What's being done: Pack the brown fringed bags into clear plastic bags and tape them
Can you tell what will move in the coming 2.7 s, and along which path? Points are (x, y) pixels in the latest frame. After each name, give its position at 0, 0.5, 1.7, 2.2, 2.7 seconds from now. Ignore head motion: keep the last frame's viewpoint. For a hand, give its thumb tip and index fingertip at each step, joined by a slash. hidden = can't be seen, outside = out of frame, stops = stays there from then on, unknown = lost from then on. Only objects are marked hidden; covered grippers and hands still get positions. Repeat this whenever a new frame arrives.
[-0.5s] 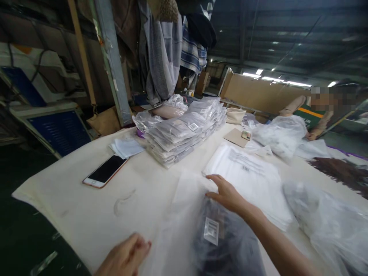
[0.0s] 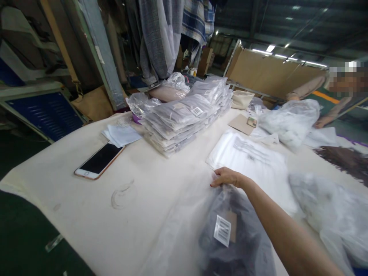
brown bag in clear plastic with barcode label: (230, 234) (253, 274) (297, 200) (225, 234) (227, 234)

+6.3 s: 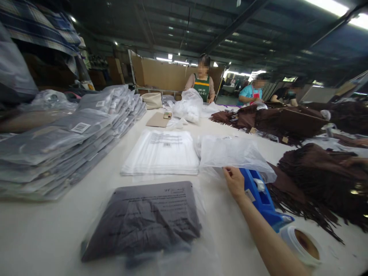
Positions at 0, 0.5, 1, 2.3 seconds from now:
small clear printed plastic bag: (216, 173) (212, 189) (180, 244) outside
right hand: (222, 169)/(224, 170) (214, 213)/(211, 215) (195, 270)/(195, 246) outside

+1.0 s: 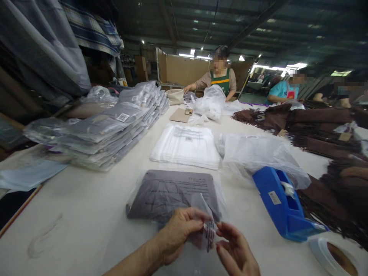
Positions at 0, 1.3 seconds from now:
small clear printed plastic bag: (205, 221) (182, 270)
left hand: (208, 225)/(210, 223) (185, 262)/(182, 273)
right hand: (219, 244)/(217, 226) outside/(190, 252)

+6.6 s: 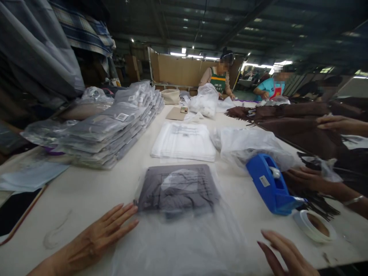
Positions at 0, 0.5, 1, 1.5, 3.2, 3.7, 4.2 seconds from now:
left hand: (114, 233)/(139, 226) (130, 230)/(141, 222) (135, 194)/(134, 203) (138, 191)/(134, 201) unknown
right hand: (259, 253)/(256, 233) (230, 229)/(215, 219) (222, 200)/(221, 210) (220, 195)/(221, 206) (296, 185)/(293, 192) (300, 208)/(294, 214) unknown

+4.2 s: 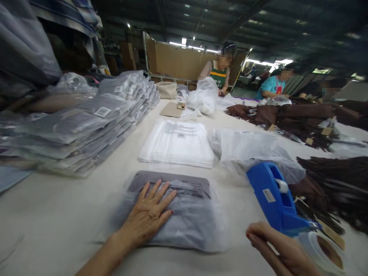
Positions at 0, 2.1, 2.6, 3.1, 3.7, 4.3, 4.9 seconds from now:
brown bag in clear plastic with barcode label: (170, 211) hidden hidden (161, 217) (150, 211) stops

